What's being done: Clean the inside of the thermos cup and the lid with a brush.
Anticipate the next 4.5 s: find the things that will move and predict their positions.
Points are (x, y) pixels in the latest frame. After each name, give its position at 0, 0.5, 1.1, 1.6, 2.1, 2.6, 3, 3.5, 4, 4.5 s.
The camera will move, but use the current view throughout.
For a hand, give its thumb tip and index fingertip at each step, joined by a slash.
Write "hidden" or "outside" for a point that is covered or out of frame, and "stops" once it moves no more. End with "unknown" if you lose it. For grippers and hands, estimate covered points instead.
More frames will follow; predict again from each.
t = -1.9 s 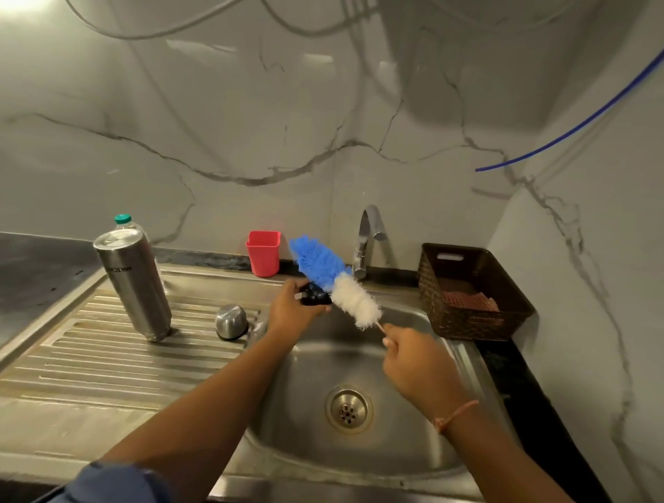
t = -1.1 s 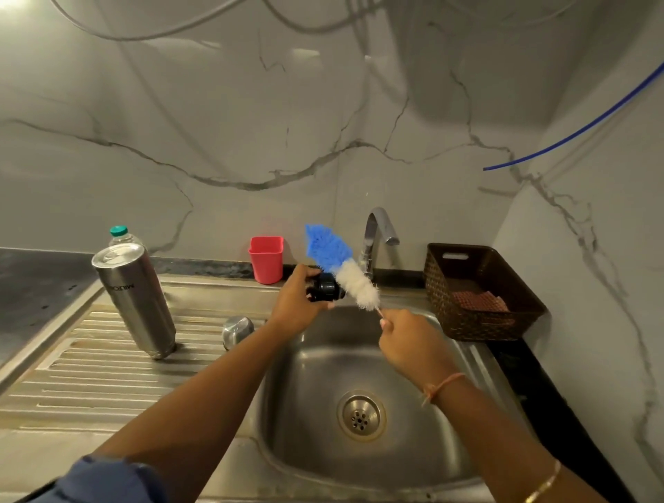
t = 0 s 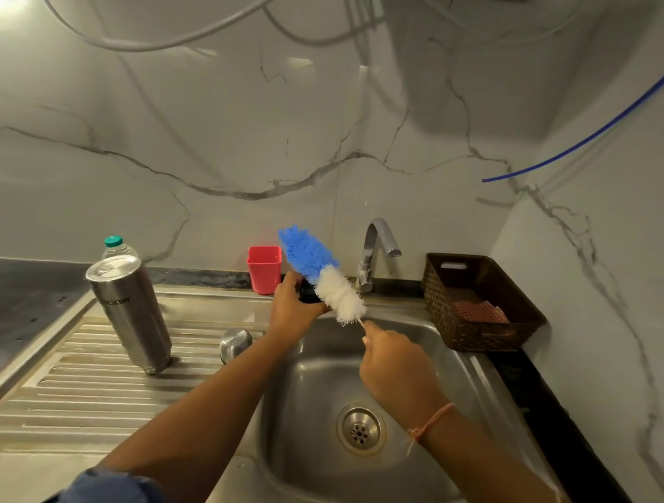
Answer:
blue and white bottle brush: (334, 288) (343, 279) (353, 300) (358, 296) (364, 294) (360, 300) (362, 300) (358, 305) (344, 307) (346, 305)
black thermos stopper lid: (308, 292) (319, 291) (320, 291) (333, 299) (338, 302) (331, 290) (334, 295) (330, 291) (324, 298) (319, 306)
left hand: (334, 304)/(312, 280) (326, 296)/(323, 281) (323, 285)/(323, 286) (340, 292)/(341, 300) (346, 291)/(344, 301) (339, 285)/(336, 288) (342, 291)/(343, 300) (337, 283)/(340, 293) (322, 277)/(348, 294) (319, 285)/(342, 311)
right hand: (370, 329)/(361, 308) (379, 322)/(368, 320) (379, 350)/(370, 338) (378, 344)/(370, 335) (381, 341)/(377, 353) (374, 350)/(358, 354) (376, 349)/(373, 365) (369, 355)/(359, 342) (378, 378)/(364, 349) (385, 366)/(368, 337)

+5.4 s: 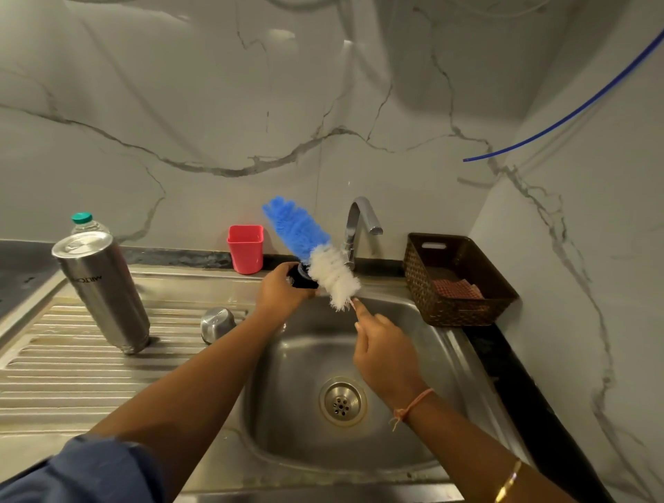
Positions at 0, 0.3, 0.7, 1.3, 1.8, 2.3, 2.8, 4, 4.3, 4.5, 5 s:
blue and white bottle brush: (331, 270) (336, 269) (330, 279) (337, 272) (316, 286) (314, 279) (324, 272) (325, 210) (317, 214) (330, 207) (314, 215)
black thermos stopper lid: (302, 276) (303, 272) (299, 277) (302, 279) (293, 293) (297, 289) (302, 283) (316, 282) (324, 277) (320, 267) (326, 273)
left hand: (319, 289)/(300, 263) (322, 285)/(300, 263) (318, 287)/(301, 267) (298, 267)/(304, 276) (305, 272)/(311, 281) (303, 272)/(313, 278) (299, 268)/(316, 274) (312, 266)/(331, 287) (320, 261)/(333, 278) (312, 258)/(327, 266) (332, 306)/(328, 261)
right hand: (361, 323)/(353, 291) (362, 311)/(355, 287) (357, 324)/(350, 297) (358, 322)/(355, 302) (341, 333)/(337, 305) (337, 325)/(336, 300) (344, 319)/(344, 296) (320, 286)/(334, 262) (318, 287)/(334, 263) (322, 276)/(340, 256) (321, 283)/(336, 252)

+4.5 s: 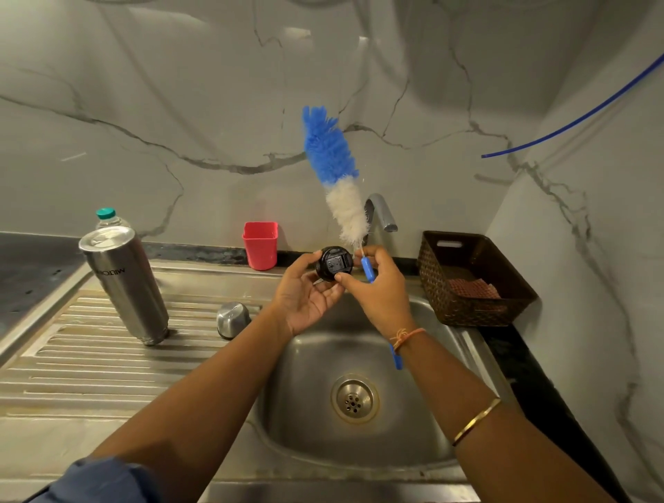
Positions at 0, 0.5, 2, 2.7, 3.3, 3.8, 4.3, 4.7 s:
blue and white bottle brush: (345, 203) (329, 212) (340, 229) (355, 274) (362, 276) (369, 279) (366, 282) (359, 283)
black thermos stopper lid: (334, 263) (340, 270) (323, 278) (322, 285) (329, 292) (325, 288) (328, 289) (333, 296)
left hand: (327, 255)/(342, 263) (346, 302)/(343, 258) (341, 291)/(318, 267) (346, 292)/(328, 277) (343, 295)/(333, 286) (344, 290)/(329, 279) (349, 293)/(334, 280) (356, 303)/(333, 285)
right hand: (337, 273)/(355, 253) (336, 279)/(351, 248) (379, 268)/(371, 262) (402, 300)/(396, 296) (411, 304)/(402, 297) (418, 310)/(409, 298) (418, 312)/(404, 299) (410, 312)/(397, 297)

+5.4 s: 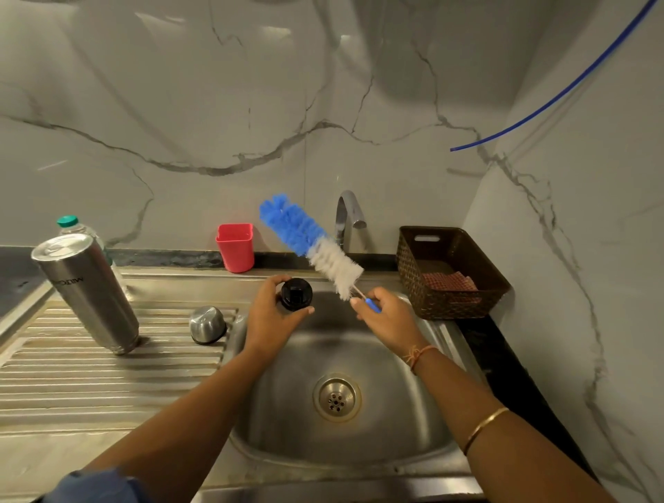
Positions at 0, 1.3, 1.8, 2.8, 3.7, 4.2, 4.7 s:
blue and white bottle brush: (330, 260) (329, 240) (326, 257) (279, 269) (257, 230) (243, 218) (256, 212)
black thermos stopper lid: (296, 295) (295, 300) (286, 333) (151, 362) (138, 360) (131, 359) (131, 359)
small steel thermos cup: (207, 325) (207, 325) (207, 325) (207, 325) (207, 325) (215, 320) (216, 313)
left hand: (313, 310)/(291, 280) (314, 316)/(295, 287) (301, 349)/(284, 320) (171, 373)/(146, 345) (180, 334)/(165, 301) (213, 321)/(210, 303) (218, 315)/(199, 297)
right hand: (351, 300)/(362, 309) (316, 284)/(330, 293) (338, 301)/(336, 310) (298, 310)/(294, 324) (292, 242)/(294, 247) (273, 209)/(276, 205) (291, 212)/(293, 216)

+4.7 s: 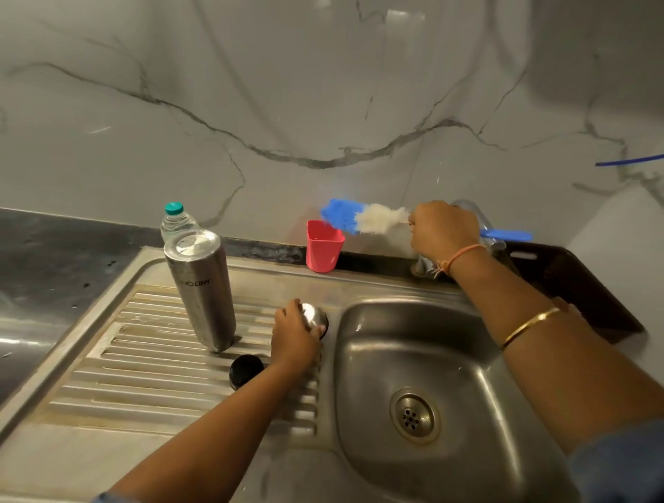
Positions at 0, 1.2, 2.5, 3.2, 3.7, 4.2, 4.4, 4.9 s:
blue and white bottle brush: (378, 219) (446, 300) (424, 291) (423, 283) (428, 287) (422, 293) (439, 295) (458, 304)
small steel thermos cup: (312, 319) (358, 262) (347, 228) (338, 251) (338, 251) (338, 259) (349, 256) (353, 273)
left hand: (320, 324)/(298, 302) (364, 246)/(360, 256) (362, 224)/(363, 231) (365, 234)/(355, 243) (362, 234)/(347, 246) (356, 243)/(360, 255) (364, 243)/(365, 255) (355, 256)/(355, 265)
right hand: (422, 224)/(420, 228) (508, 344)/(506, 347) (489, 339)/(476, 351) (494, 336)/(494, 321) (493, 323)/(496, 317) (481, 322)/(478, 321) (497, 325)/(497, 346) (508, 330)/(510, 355)

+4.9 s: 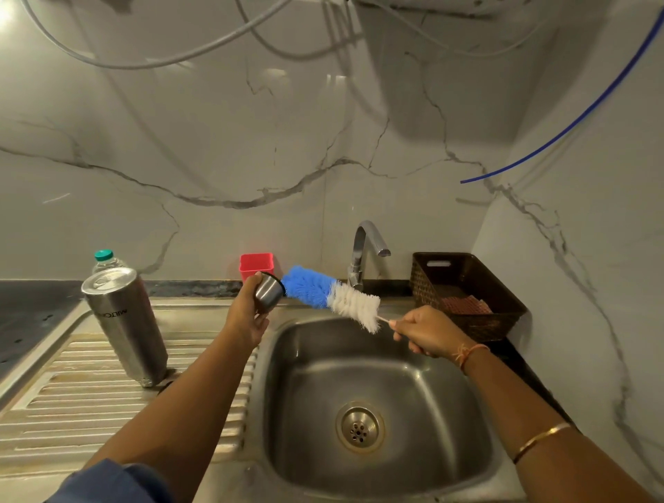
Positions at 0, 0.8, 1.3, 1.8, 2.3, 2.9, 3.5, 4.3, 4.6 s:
blue and white bottle brush: (351, 304) (323, 295) (326, 292) (321, 294) (319, 295) (349, 274) (316, 293) (323, 297) (334, 296)
small steel thermos cup: (268, 291) (270, 296) (279, 292) (273, 300) (276, 301) (298, 289) (268, 286) (276, 298) (279, 297)
left hand: (264, 275)/(267, 284) (270, 293)/(271, 299) (277, 293)/(280, 298) (288, 305)/(264, 294) (295, 311)/(269, 288) (302, 315)/(291, 281) (279, 283)/(278, 285) (294, 311)/(264, 297) (297, 314)/(264, 295)
right hand: (391, 319)/(397, 340) (361, 317)/(371, 337) (360, 312)/(373, 332) (359, 310)/(370, 320) (356, 313)/(366, 324) (395, 293)/(389, 314) (354, 329)/(358, 351) (367, 322)/(369, 337) (373, 326)/(370, 339)

